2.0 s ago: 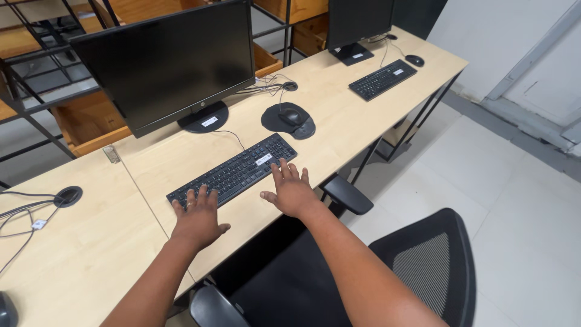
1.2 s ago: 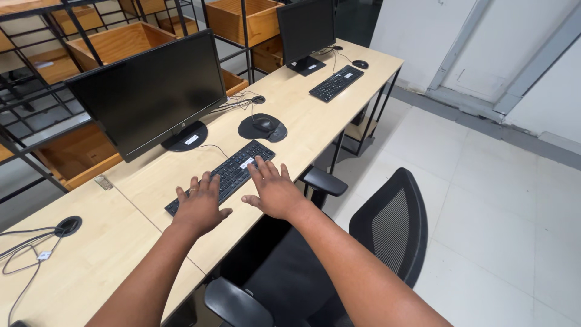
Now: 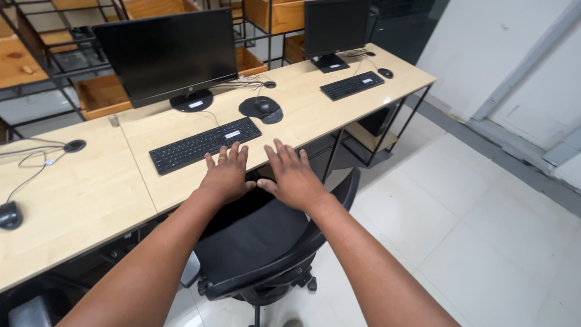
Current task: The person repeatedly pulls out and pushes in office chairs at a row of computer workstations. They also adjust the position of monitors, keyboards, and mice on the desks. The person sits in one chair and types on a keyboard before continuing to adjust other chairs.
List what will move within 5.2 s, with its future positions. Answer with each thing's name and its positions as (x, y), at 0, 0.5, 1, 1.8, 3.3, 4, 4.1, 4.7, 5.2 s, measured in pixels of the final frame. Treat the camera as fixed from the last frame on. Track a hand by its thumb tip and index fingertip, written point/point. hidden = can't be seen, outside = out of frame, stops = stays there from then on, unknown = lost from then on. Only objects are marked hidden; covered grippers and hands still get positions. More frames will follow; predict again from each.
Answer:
black mouse pad with wrist rest: (261, 109) (261, 109) (261, 109) (254, 112) (266, 123) (264, 125) (263, 125) (264, 114) (264, 114)
black wired mouse: (263, 105) (263, 105) (263, 105) (257, 110) (269, 121) (267, 123) (266, 124) (268, 112) (268, 112)
left hand: (253, 186)/(244, 146) (253, 160)/(241, 127) (251, 153)/(239, 125) (257, 159)/(244, 132) (256, 159)/(241, 136) (239, 163)/(219, 144) (239, 162)/(220, 143) (243, 145)/(220, 129) (248, 122)/(225, 102)
right hand: (259, 184)/(270, 146) (262, 150)/(267, 121) (255, 142)/(256, 118) (256, 132)/(257, 113) (267, 141)/(281, 123) (262, 140)/(262, 121) (262, 140)/(262, 121) (259, 128)/(260, 107) (261, 114)/(265, 89)

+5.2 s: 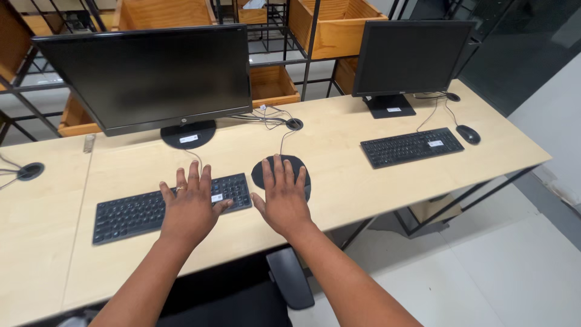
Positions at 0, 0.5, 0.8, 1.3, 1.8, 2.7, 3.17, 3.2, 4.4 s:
left hand: (231, 203)/(205, 167) (225, 207)/(195, 161) (236, 216)/(203, 165) (346, 225)/(315, 175) (419, 196)/(398, 151) (455, 152)/(428, 120) (456, 143)/(422, 117) (454, 141)/(420, 116) (393, 135)/(372, 123)
right hand: (252, 196)/(268, 160) (244, 209)/(264, 164) (253, 210)/(273, 160) (366, 239)/(389, 189) (428, 208)/(453, 168) (468, 147)/(475, 124) (463, 139)/(459, 116) (462, 139)/(458, 116) (399, 125)/(399, 113)

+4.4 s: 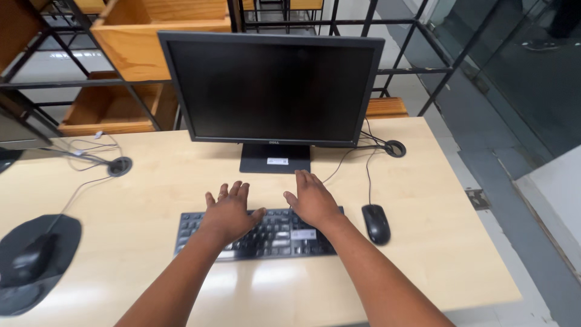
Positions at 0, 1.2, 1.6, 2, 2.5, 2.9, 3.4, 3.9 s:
black Dell monitor: (272, 91) (242, 85) (241, 92) (259, 87) stops
black Dell keyboard: (261, 233) (261, 233) (261, 233) (261, 233) (266, 246) (268, 248) (275, 233) (275, 233)
left hand: (262, 213)/(242, 184) (242, 189)/(227, 172) (241, 196)/(225, 175) (257, 241)/(239, 199) (242, 285)/(245, 220) (257, 280)/(246, 219) (243, 259)/(217, 212) (223, 277)/(189, 223)
right hand: (286, 193)/(300, 170) (287, 175)/(296, 156) (286, 178)/(295, 158) (256, 231)/(265, 194) (269, 281)/(267, 219) (260, 274)/(276, 213) (249, 261)/(277, 204) (237, 292)/(262, 223)

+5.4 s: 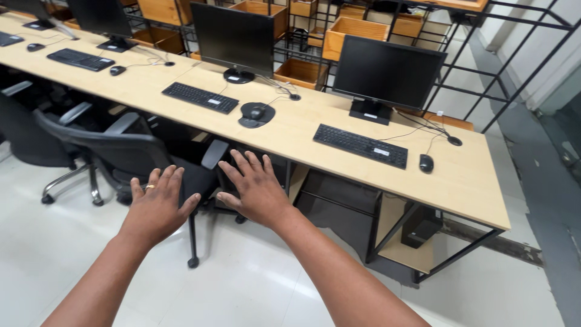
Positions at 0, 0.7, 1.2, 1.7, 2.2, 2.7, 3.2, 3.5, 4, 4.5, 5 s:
left hand: (197, 198)/(177, 168) (100, 296)/(55, 268) outside unknown
right hand: (218, 198)/(223, 162) (125, 288)/(120, 234) outside outside unknown

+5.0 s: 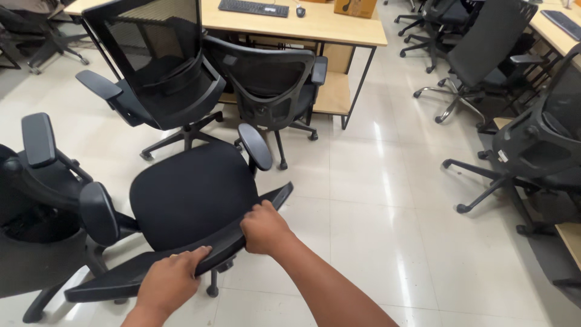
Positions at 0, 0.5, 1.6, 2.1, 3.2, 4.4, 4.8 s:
black office chair with oval armrests: (192, 218) (230, 237) (433, 279) (542, 311) outside outside outside
left hand: (192, 273)/(208, 244) (223, 310)/(245, 282) outside outside outside outside outside
right hand: (255, 239)/(257, 241) (300, 278)/(296, 277) outside outside outside outside outside

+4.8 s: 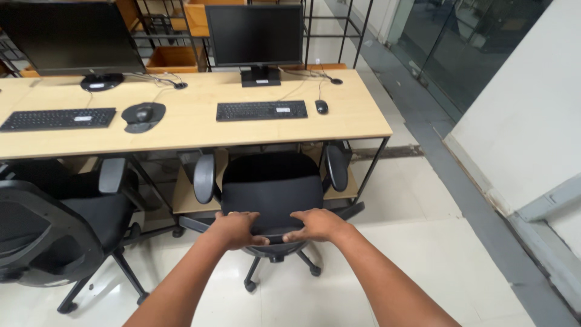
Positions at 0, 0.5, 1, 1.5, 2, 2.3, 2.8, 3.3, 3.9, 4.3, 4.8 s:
left hand: (267, 245)/(255, 213) (254, 183)/(245, 163) (265, 167)/(252, 147) (248, 170)/(232, 147) (240, 146)/(231, 129) (248, 134)/(240, 118) (253, 130)/(245, 114) (259, 136)/(244, 111) (243, 128)/(218, 115) (243, 130)/(220, 117) (254, 132)/(235, 116)
right hand: (286, 243)/(296, 215) (266, 185)/(273, 164) (280, 172)/(281, 150) (264, 167)/(265, 144) (266, 143)/(273, 122) (278, 135)/(285, 118) (281, 126)/(288, 111) (280, 132)/(289, 112) (279, 131)/(288, 111) (281, 128)/(291, 111) (311, 117)/(314, 107)

